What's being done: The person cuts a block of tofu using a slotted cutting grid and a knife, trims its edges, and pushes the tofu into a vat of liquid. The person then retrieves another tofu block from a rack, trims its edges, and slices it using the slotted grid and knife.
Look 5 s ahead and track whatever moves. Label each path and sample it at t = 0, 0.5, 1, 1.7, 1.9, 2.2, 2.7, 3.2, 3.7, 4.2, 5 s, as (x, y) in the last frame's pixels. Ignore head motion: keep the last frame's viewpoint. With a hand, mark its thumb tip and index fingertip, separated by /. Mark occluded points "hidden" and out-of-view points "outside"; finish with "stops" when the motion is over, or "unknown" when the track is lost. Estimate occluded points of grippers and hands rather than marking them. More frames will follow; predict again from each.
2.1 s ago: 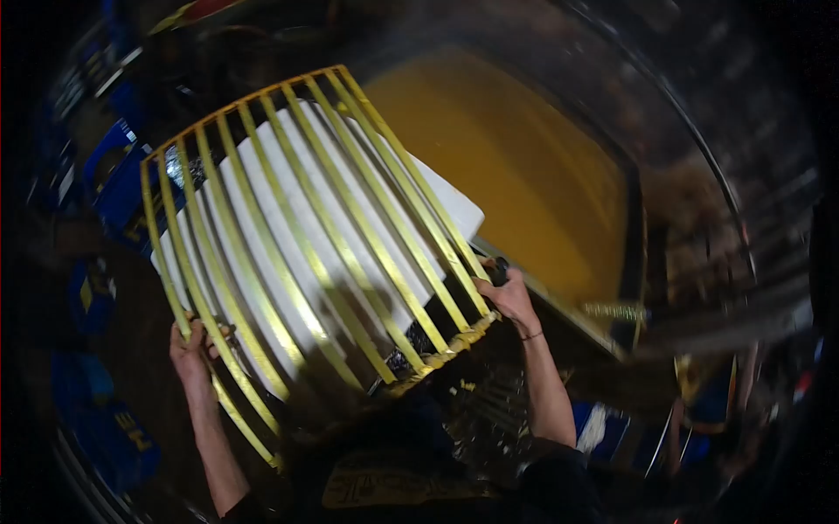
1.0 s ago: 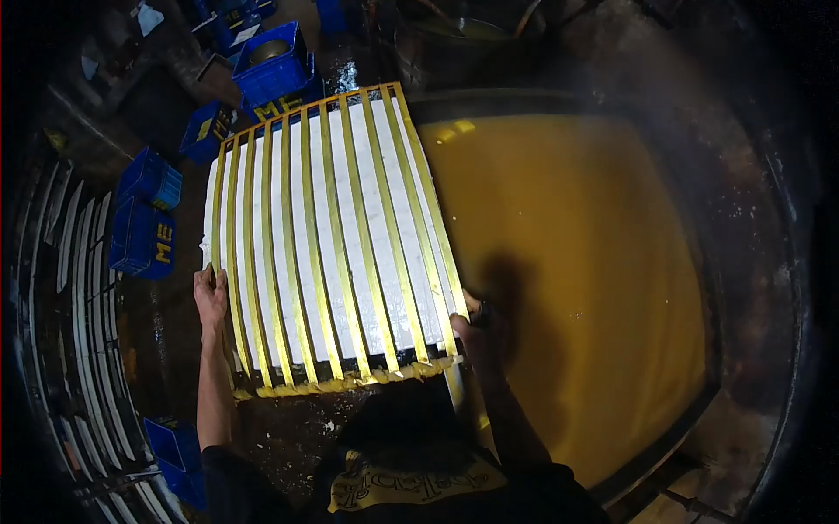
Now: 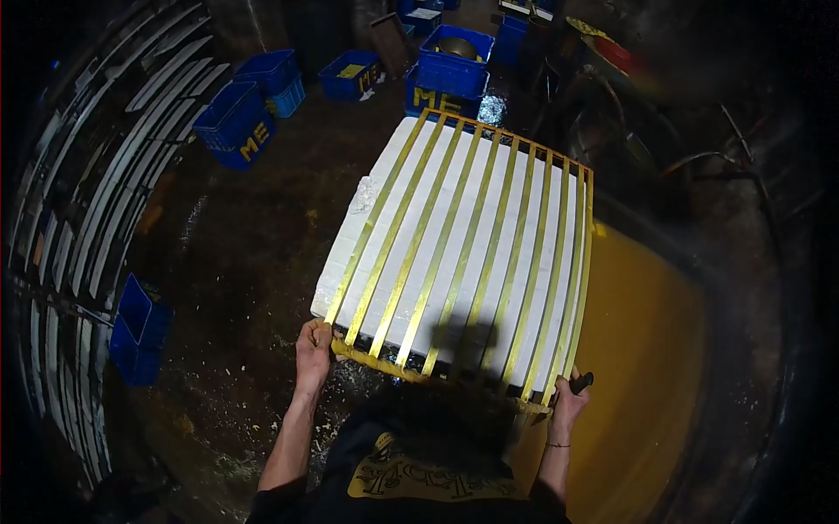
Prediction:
yellow slotted cutting grid: (465, 249) (466, 252) (479, 254) (499, 248) (494, 239) (492, 249) (490, 240) (489, 236) (484, 226) (482, 232) (474, 229)
black-handled knife: (577, 385) (578, 385) (638, 404) (617, 216) (597, 162) (595, 225) (609, 222) (575, 260) (555, 144) (553, 324) (531, 300)
left hand: (326, 320)/(329, 320) (328, 320)/(330, 318) (317, 318)/(309, 310) (506, 270)/(509, 236) (499, 275)/(505, 230) (498, 274)/(502, 232) (498, 274)/(503, 232) (500, 275)/(501, 232) (500, 272)/(501, 229) (500, 275)/(500, 231) (482, 242)/(484, 213)
right hand: (560, 377)/(569, 360) (559, 376)/(567, 359) (670, 400)/(651, 385) (618, 206)/(618, 201) (588, 154)/(592, 155) (584, 223)/(592, 223) (601, 214)/(603, 213) (564, 260)/(570, 263) (546, 138)/(552, 137) (536, 324)/(540, 322) (514, 300)/(516, 299)

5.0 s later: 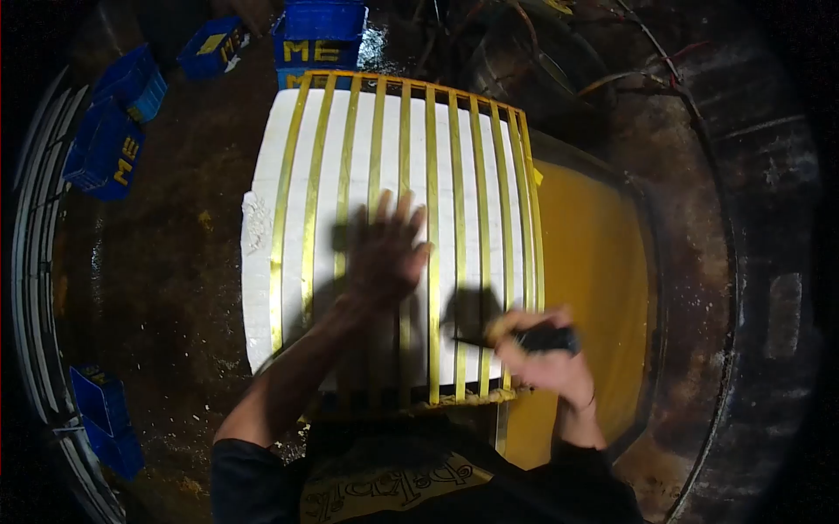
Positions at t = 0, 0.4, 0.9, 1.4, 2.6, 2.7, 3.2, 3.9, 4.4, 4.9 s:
black-handled knife: (518, 339) (450, 133) (440, 114) (416, 395) (350, 65) (354, 84) (309, 145) (284, 336) (281, 84) (265, 436)
left hand: (421, 244)/(416, 206) (284, 189)/(281, 157) (283, 193)/(282, 157) (283, 190)/(281, 158) (288, 193)/(281, 158) (288, 193)/(282, 159) (287, 191)/(282, 158) (286, 193)/(281, 159) (282, 200)/(266, 160) (279, 429)/(221, 356)
right hand: (497, 343)/(499, 341) (433, 133)/(441, 132) (408, 110)/(419, 111) (395, 401)/(403, 393) (332, 66)/(344, 61) (333, 85)/(346, 80) (272, 152)/(287, 154) (264, 340)/(272, 332) (264, 94)/(281, 82) (252, 433)/(261, 430)

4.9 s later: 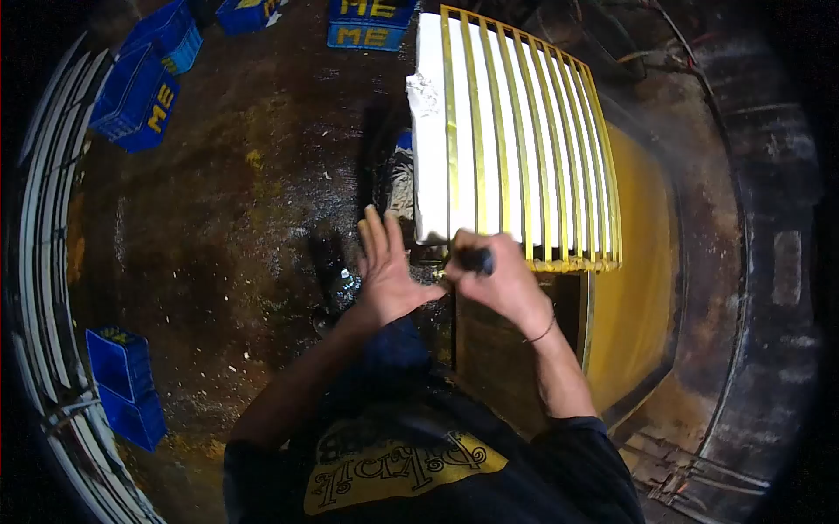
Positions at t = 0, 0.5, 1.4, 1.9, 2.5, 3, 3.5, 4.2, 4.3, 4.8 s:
yellow slotted cutting grid: (531, 138) (531, 138) (531, 138) (531, 138) (531, 138) (531, 138) (531, 138) (531, 138) (522, 155) (540, 138)
black-handled knife: (469, 262) (475, 298) (389, 241) (438, 68) (398, 76) (401, 91) (355, 263) hidden hidden hidden
crumbled tofu offcut: (422, 94) (422, 94) (422, 94) (424, 90) (414, 86) (403, 91) (379, 140) hidden hidden hidden
left hand: (436, 290)/(383, 209) (469, 200)/(469, 153) (399, 31)/(398, 31) (401, 70)/(419, 99) (406, 65)/(428, 88) (396, 77)/(417, 90) (386, 123)/(394, 138) (416, 15)/(415, 26) outside/(452, 2) outside
right hand: (450, 263)/(464, 257) (466, 281)/(468, 278) (378, 220)/(388, 224) (435, 64)/(446, 57) (399, 74)/(406, 67) (401, 90)/(407, 79) (354, 242)/(366, 243) (433, 276)/(457, 279) (493, 295)/(495, 294) (494, 327)/(492, 315)

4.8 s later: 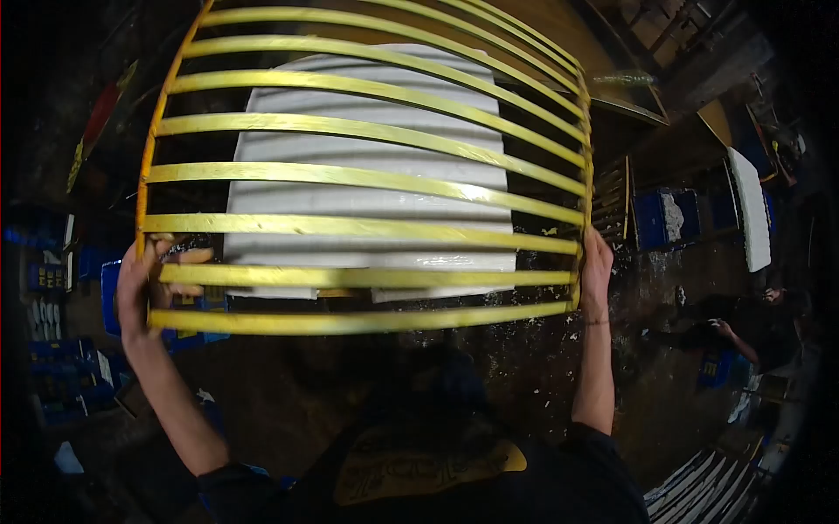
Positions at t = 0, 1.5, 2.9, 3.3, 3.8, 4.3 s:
white tofu block with a chipped edge: (371, 164) (371, 164) (401, 60) (427, 48) (444, 30) (406, 22)
brown wooden board: (343, 293) (343, 293) (387, 101) (411, 65) (434, 44) (413, 28)
small tofu corner piece: hidden (512, 285) (513, 71) (522, 48) (507, 2) hidden
left hand: (147, 240)/(167, 221) (262, 315)/(259, 308) (265, 101)/(281, 86) (292, 68)/(315, 64) (274, 152)/(251, 153) (275, 175)/(254, 168)
right hand: (588, 227)/(574, 223) (506, 279)/(524, 273) (531, 109)/(527, 93) (533, 76)/(533, 63) (518, 7)/(512, 4) outside

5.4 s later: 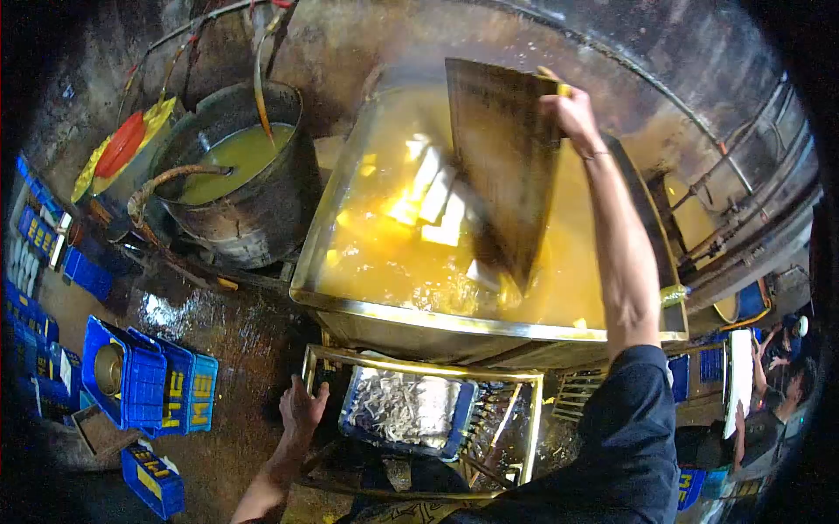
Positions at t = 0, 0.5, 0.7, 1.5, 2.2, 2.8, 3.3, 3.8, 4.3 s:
brown wooden board: (501, 164) (697, 478) outside hidden hidden hidden hidden hidden hidden
left hand: (325, 382)/(291, 371) (331, 389)/(311, 382) (326, 369)/(302, 352) unknown

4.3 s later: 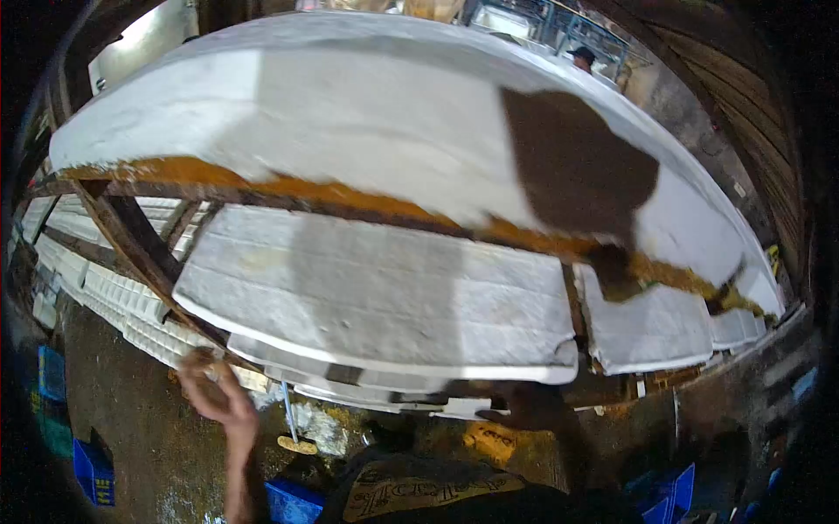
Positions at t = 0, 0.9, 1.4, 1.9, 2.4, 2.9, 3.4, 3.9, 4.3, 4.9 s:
white tofu block with yellow stains: (380, 295) (381, 286) (392, 377) outside outside outside outside outside outside outside
left hand: (222, 353)/(209, 335) (268, 176)/(272, 161) (204, 319)/(195, 287) unknown
right hand: (486, 413)/(478, 384) (528, 216)/(531, 209) (575, 288)/(565, 282) (554, 469)/(518, 473) outside unknown

